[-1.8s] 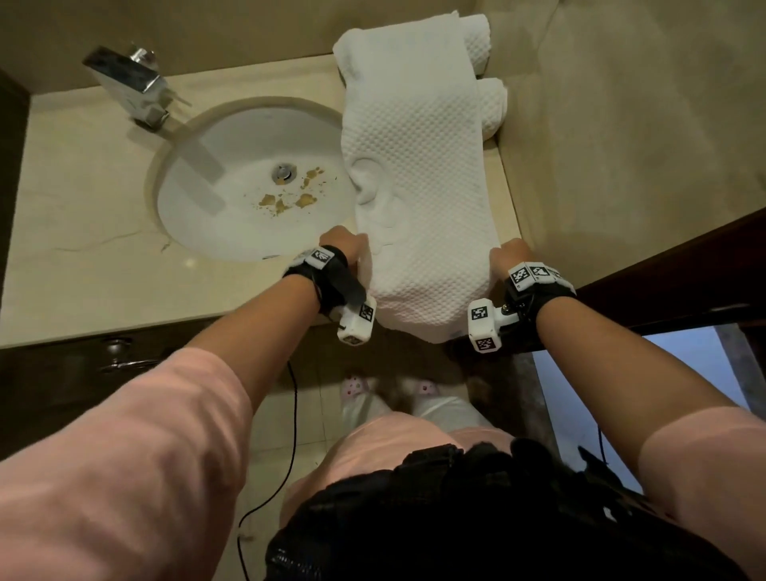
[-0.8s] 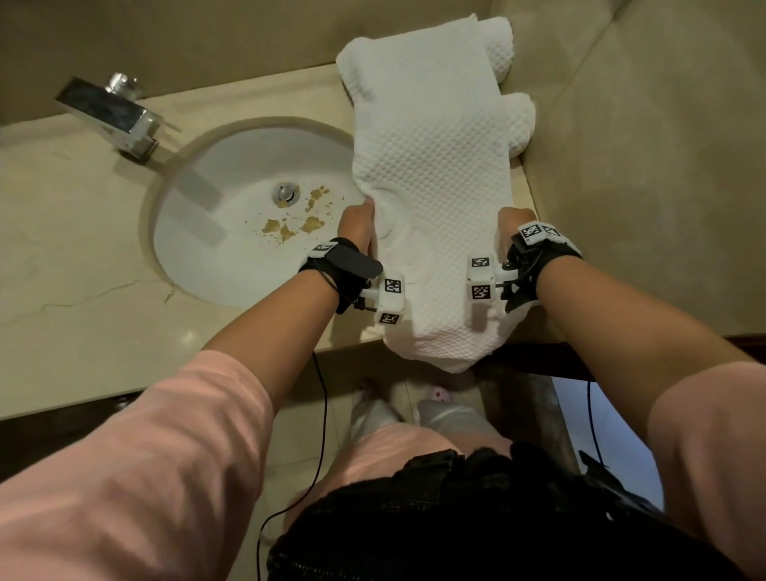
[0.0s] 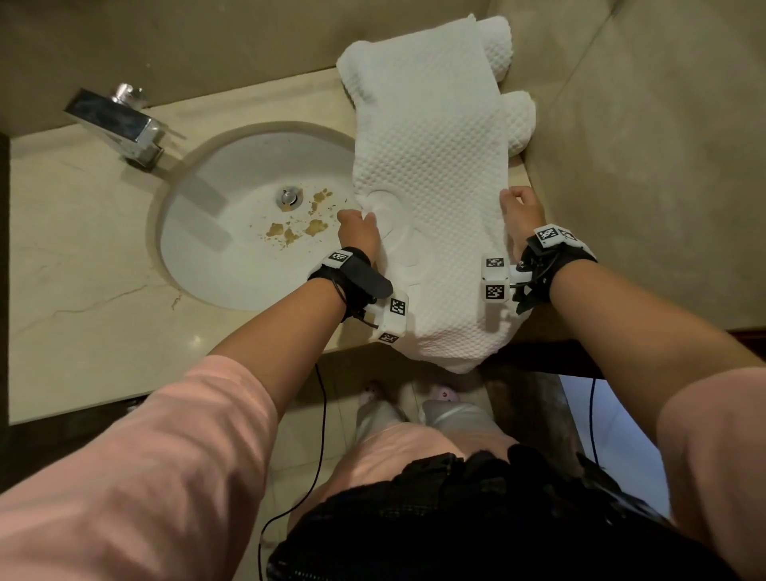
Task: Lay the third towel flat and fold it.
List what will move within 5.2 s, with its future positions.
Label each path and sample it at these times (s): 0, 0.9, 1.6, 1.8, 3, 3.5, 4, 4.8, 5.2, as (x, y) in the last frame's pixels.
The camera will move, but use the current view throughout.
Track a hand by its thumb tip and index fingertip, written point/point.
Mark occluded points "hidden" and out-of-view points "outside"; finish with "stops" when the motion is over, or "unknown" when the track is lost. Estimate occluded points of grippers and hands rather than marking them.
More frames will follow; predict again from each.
white textured towel: (433, 192) (434, 195) (432, 195) (433, 195) (446, 228) (445, 232) (450, 248) (451, 294) (450, 287)
left hand: (366, 214)/(359, 215) (361, 211)/(370, 230) (354, 211)/(365, 222) (370, 219)/(371, 228) (397, 343)/(401, 354) (380, 355)/(384, 347) (440, 376)/(431, 362) (433, 427)/(440, 427) (421, 418)/(430, 417)
right hand: (501, 193)/(499, 194) (514, 185)/(502, 226) (510, 196)/(505, 201) (513, 204)/(510, 215) (514, 310)/(515, 315) (513, 335)/(512, 343) (543, 344)/(527, 343) (527, 397)/(547, 412) (529, 415)/(544, 408)

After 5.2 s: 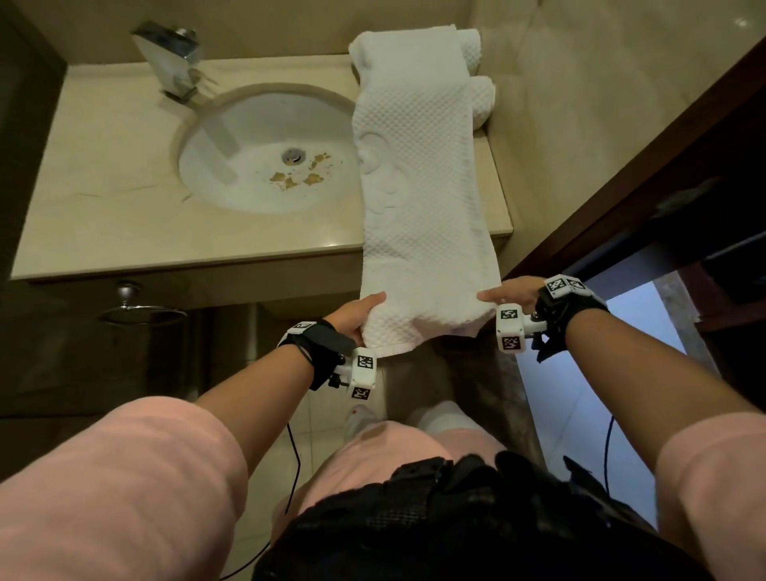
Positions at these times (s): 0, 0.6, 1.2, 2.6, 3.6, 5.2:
white textured towel: (418, 186) (428, 191) (431, 189) (433, 178) (433, 175) (424, 162)
left hand: (386, 298)/(393, 309) (393, 297)/(388, 316) (405, 319)/(369, 317) (386, 298)/(373, 298) (398, 284)/(388, 287) (403, 264)/(401, 260)
right hand: (474, 300)/(489, 308) (488, 306)/(482, 317) (500, 327)/(496, 318) (505, 295)/(513, 297) (492, 284)/(495, 282) (487, 253)/(489, 250)

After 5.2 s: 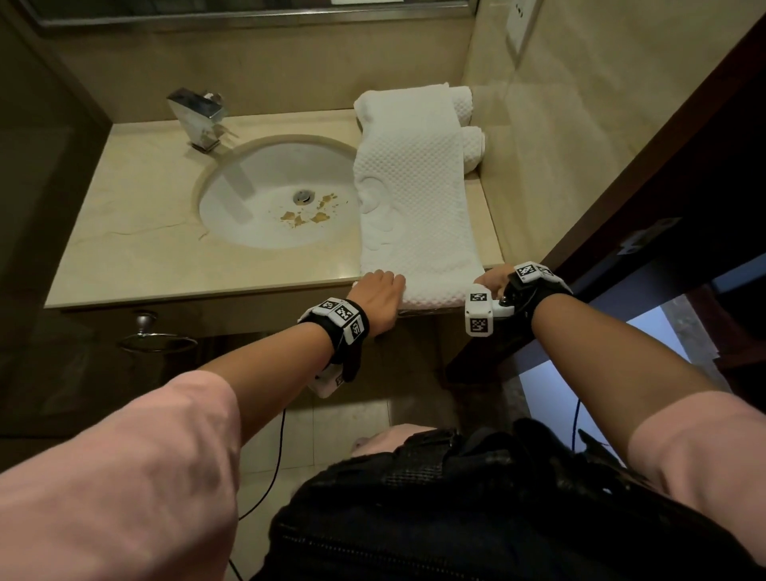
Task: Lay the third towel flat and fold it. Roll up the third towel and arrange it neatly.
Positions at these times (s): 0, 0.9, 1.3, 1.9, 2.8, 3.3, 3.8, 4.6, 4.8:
white textured towel: (414, 204) (410, 199) (409, 193) (417, 183) (417, 174) (413, 173) stops
left hand: (394, 296)/(392, 293) (412, 303)/(401, 270) (419, 305)/(419, 277) (436, 288)/(428, 260) (433, 270)/(421, 253) (430, 257)/(419, 247) (425, 257)/(420, 243) (422, 244)/(417, 227) (422, 241)/(417, 227)
right hand: (476, 286)/(479, 284) (438, 298)/(449, 276) (441, 294)/(446, 274) (440, 287)/(438, 266) (439, 263)/(439, 242) (435, 261)/(434, 235) (434, 261)/(435, 232) (428, 249)/(432, 222) (434, 240)/(431, 230)

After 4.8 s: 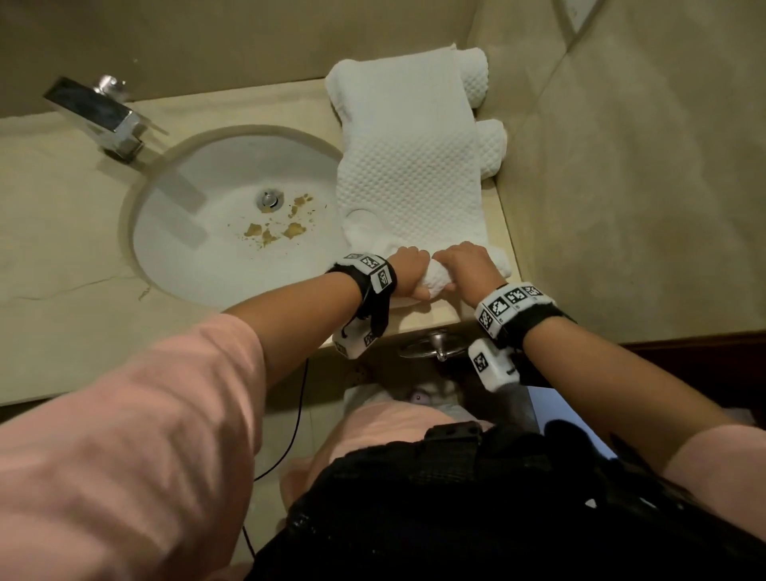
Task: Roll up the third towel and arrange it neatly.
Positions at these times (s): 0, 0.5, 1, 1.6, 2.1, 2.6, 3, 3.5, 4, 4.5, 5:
white textured towel: (414, 189) (409, 180) (412, 175) (413, 171) (414, 166) (413, 162) (413, 148) (412, 116) (411, 110) (412, 104) (409, 98)
left hand: (429, 289)/(420, 266) (418, 283)/(415, 254) (420, 271)/(410, 237) (406, 263)/(407, 237) (413, 244)/(405, 210) (424, 247)/(409, 204) (419, 199)/(407, 172) (411, 168)/(403, 124) (392, 166)/(393, 108) (395, 148)/(394, 101) (385, 134)/(389, 83)
right hand: (443, 287)/(439, 273) (445, 278)/(432, 242) (437, 260)/(425, 236) (435, 259)/(426, 224) (446, 249)/(436, 219) (440, 244)/(431, 199) (442, 211)/(432, 170) (421, 172)/(421, 120) (426, 157)/(417, 109) (422, 145)/(423, 99) (420, 138)/(421, 81)

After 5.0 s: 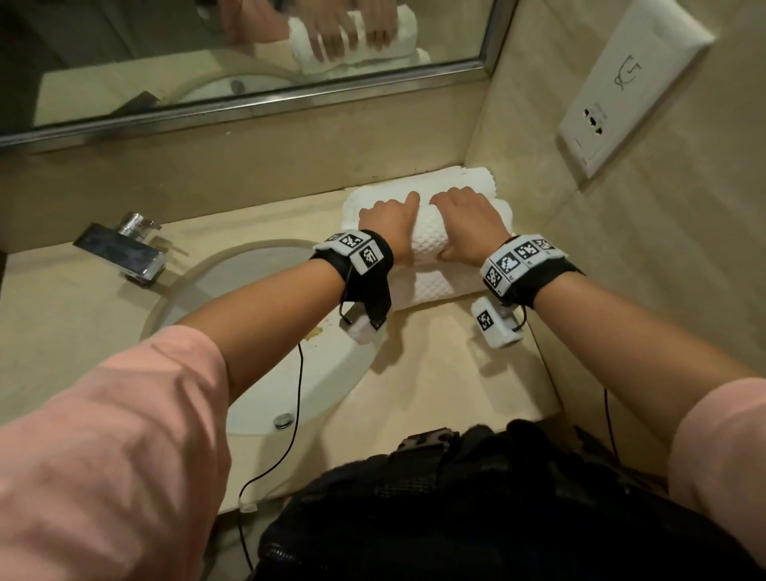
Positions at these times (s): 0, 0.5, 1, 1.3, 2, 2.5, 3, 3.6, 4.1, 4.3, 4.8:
white textured towel: (427, 223) (426, 206) (419, 181) (423, 175) (490, 201) (539, 342) (529, 373) (468, 456) (466, 446) (457, 458) (454, 442)
left hand: (406, 257)/(407, 211) (409, 234)/(407, 191) (409, 252)/(412, 246) (368, 235)/(379, 233) (419, 206)/(428, 187) (461, 328)/(460, 309) (424, 370)/(433, 350) (462, 532)/(449, 453) (449, 486)/(454, 432) (435, 497)/(449, 448) (439, 485)/(454, 408)
right hand: (440, 256)/(436, 206) (451, 226)/(444, 189) (447, 191)/(448, 158) (453, 186)/(455, 148) (536, 203)/(552, 163) (593, 353)/(601, 312) (583, 395)/(594, 360) (490, 490)/(487, 449) (476, 483)/(484, 429) (479, 497)/(477, 436) (468, 467)/(469, 409)

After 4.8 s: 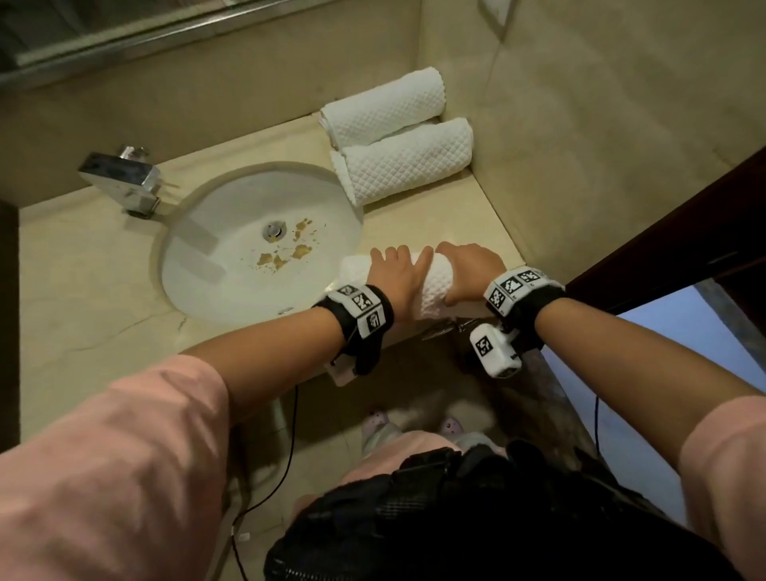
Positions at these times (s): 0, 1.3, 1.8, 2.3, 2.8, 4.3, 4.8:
white textured towel: (429, 284) (433, 269) (423, 257) (400, 274) (412, 279) (429, 214) (433, 223)
left hand: (420, 318)/(424, 255) (394, 276)/(421, 235) (399, 282)/(407, 228) (378, 300)/(387, 254) (383, 318)/(401, 240) (395, 236)/(428, 209) (398, 245)/(417, 200)
right hand: (443, 301)/(439, 259) (452, 289)/(445, 258) (438, 296)/(445, 228) (430, 296)/(423, 243) (438, 299)/(437, 253) (469, 213)/(457, 191) (470, 250)/(461, 206)

